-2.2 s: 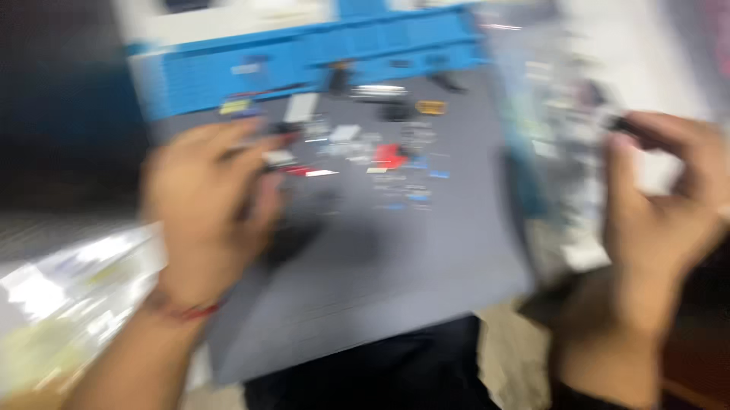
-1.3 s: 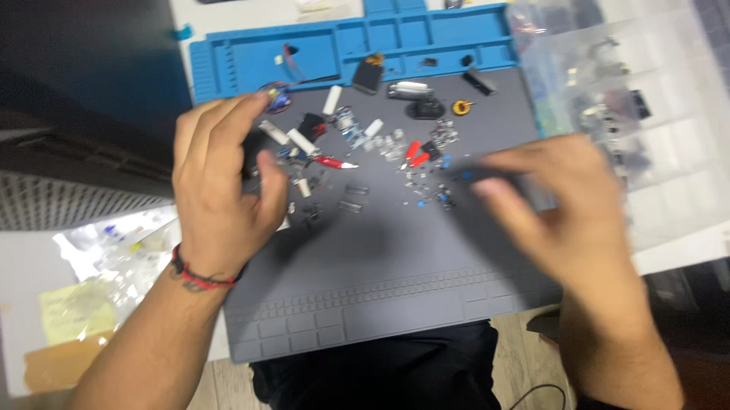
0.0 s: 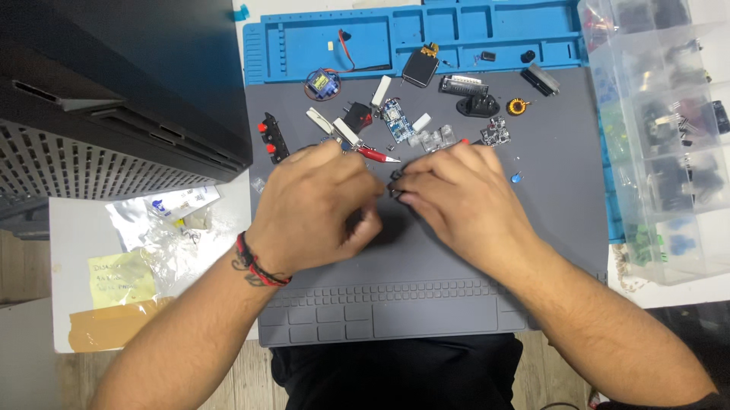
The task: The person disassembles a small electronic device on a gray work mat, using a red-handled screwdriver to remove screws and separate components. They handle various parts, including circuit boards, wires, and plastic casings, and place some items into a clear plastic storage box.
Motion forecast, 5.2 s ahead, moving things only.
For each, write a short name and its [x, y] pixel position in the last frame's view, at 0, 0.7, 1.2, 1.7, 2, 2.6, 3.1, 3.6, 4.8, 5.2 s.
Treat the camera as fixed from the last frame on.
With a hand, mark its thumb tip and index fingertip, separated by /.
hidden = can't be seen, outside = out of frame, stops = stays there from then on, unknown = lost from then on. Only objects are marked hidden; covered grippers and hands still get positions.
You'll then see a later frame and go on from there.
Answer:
black IC socket: [397, 175] [427, 151] [428, 152] [406, 175] [398, 187] [398, 187] [403, 189] [405, 202] [416, 212] [418, 208]
black IC socket: [395, 194] [424, 170] [426, 171] [404, 190] [404, 205] [708, 140] hidden hidden hidden hidden
left hand: [368, 198]/[370, 198] [391, 196]/[371, 214] [352, 178]/[344, 182] [386, 187]/[391, 160] [398, 190]/[392, 182] [386, 188]/[379, 187] [393, 190]/[385, 189] [411, 208]/[399, 198] [413, 214]/[414, 213] [411, 211]/[418, 200]
right hand: [403, 195]/[402, 190] [428, 175]/[423, 163] [430, 176]/[425, 165] [417, 195]/[408, 181] [410, 208]/[398, 197] [715, 154]/[720, 136] outside [422, 219]/[426, 189] [417, 223]/[424, 215] [415, 218]/[427, 209]

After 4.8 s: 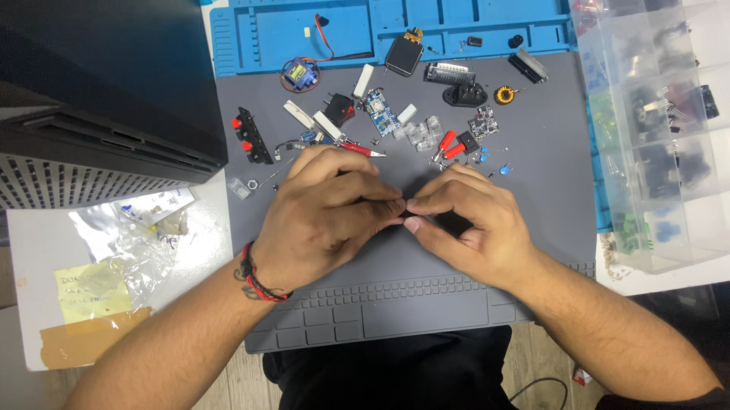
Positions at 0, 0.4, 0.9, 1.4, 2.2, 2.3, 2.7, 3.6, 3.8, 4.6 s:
black IC socket: [406, 212] [407, 207] [408, 208] [632, 147] hidden hidden hidden hidden hidden hidden
red alligator clip: [359, 149] [359, 149] [359, 149] [359, 149] [359, 149] [359, 149] [359, 149] [359, 149] [369, 156] [334, 137]
left hand: [403, 215]/[404, 213] [400, 212]/[407, 199] [399, 215]/[401, 209] [385, 204]/[373, 144] [321, 142]/[299, 90] [300, 129]/[287, 82] [277, 113]/[304, 84] [362, 155]/[362, 140] [363, 142]/[351, 153] [336, 137]/[339, 133]
right hand: [407, 222]/[414, 214] [405, 217]/[417, 207] [405, 216]/[413, 206] [651, 159]/[653, 156] unknown

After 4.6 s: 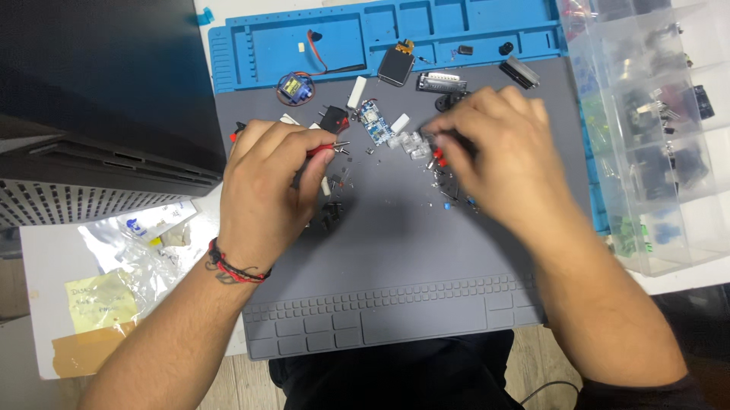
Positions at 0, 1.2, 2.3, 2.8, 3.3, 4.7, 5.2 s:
red alligator clip: [325, 148] [345, 174] [368, 194] [354, 189] [353, 195] [358, 191] [365, 191]
red banana plug: [438, 155] [434, 158] [395, 183] [621, 110] hidden hidden hidden
red banana plug: [443, 163] hidden [389, 189] [381, 184] [383, 189] [514, 139] hidden
left hand: [327, 148]/[330, 144] [356, 174]/[349, 175] [380, 197]/[374, 186] [367, 187]/[362, 185] [368, 193]/[368, 191] [364, 189]/[363, 184] [362, 196]/[364, 195]
right hand: [440, 141]/[431, 132] [440, 165]/[439, 150] [398, 189]/[398, 184] [624, 109]/[628, 112] outside [516, 145]/[523, 135] outside

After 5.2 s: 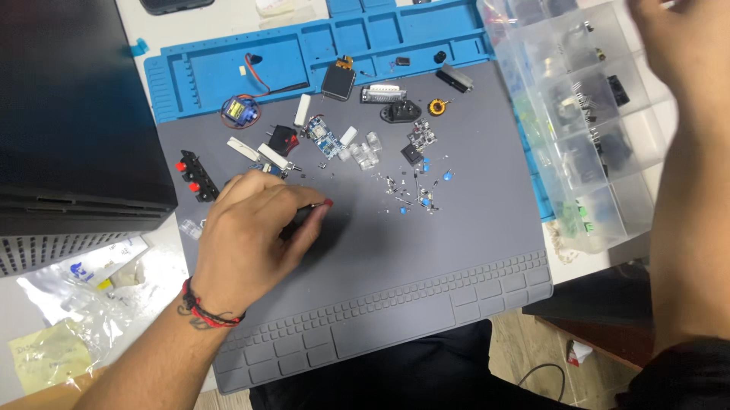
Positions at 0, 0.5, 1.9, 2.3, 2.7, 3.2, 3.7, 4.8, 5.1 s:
silver and black D-sub connector: [383, 93] [383, 93] [383, 93] [383, 93] [383, 93] [383, 93] [383, 93] [491, 89] [676, 134]
left hand: [318, 209]/[320, 209] [321, 208]/[326, 206] [332, 225]/[326, 216] [308, 217]/[302, 207] [186, 268]/[196, 191] [47, 295]/[146, 180] [147, 327]/[190, 201] [259, 298]/[270, 214] [264, 286]/[277, 212]
right hand: outside [609, 18]/[605, 20] unknown

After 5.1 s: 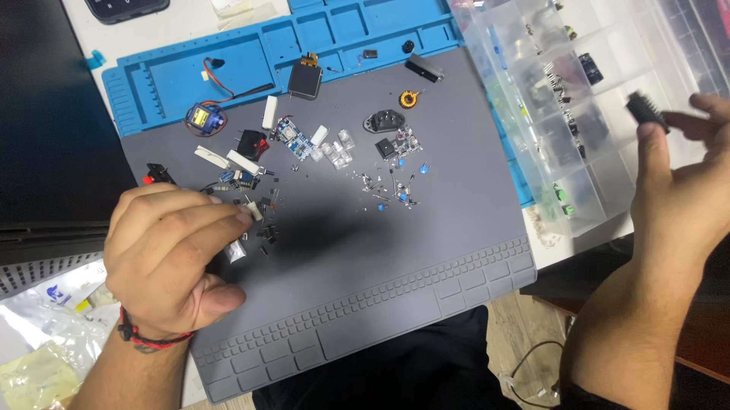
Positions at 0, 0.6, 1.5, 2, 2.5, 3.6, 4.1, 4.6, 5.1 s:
silver and black D-sub connector: [646, 112] [602, 124] [602, 124] [602, 124] [602, 124] [602, 124] hidden hidden hidden
bunch of clear RJ45 plugs: [336, 149] [336, 149] [336, 149] [331, 154] [319, 167] [307, 188] [309, 193] [303, 188] [303, 188]
left hand: [227, 304]/[243, 224] [226, 293]/[246, 217] [212, 189]/[241, 170] [250, 187]/[245, 169] [235, 187]/[237, 170] [247, 201]/[261, 181] [285, 190]/[282, 201] [161, 274]/[167, 260] [156, 273]/[162, 269]

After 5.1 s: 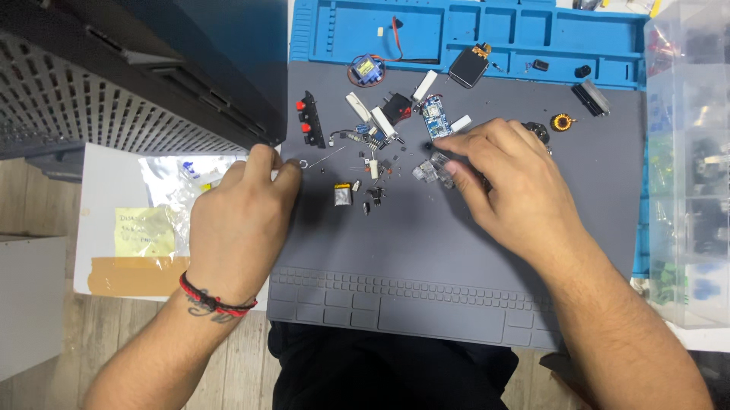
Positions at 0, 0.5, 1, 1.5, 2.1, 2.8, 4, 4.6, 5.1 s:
bunch of clear RJ45 plugs: [432, 170] [451, 168] [426, 181] [427, 178] stops
single clear RJ45 plug: [277, 163] [435, 174] hidden hidden hidden hidden hidden hidden hidden
small silver pouch battery: [343, 194] [348, 191] [352, 188] [356, 181] [361, 173] hidden [357, 172] stops
clear plastic bag: [171, 211] [171, 211] [171, 211] [171, 211] [171, 211] [171, 211] [171, 211] [173, 212] [197, 198]
left hand: [272, 189]/[280, 188] [411, 186]/[423, 177] [335, 200]/[335, 203] [383, 177]/[365, 159] [321, 148]/[338, 164] [363, 164]/[378, 126] [241, 224]/[194, 201] [180, 212]/[136, 222] [223, 196]/[189, 193]
right hand: [450, 166]/[438, 144] [449, 176]/[439, 149] [403, 210]/[393, 191] [414, 198]/[402, 179] [440, 168]/[430, 155] [446, 173]/[439, 140] [453, 167]/[447, 139] stops

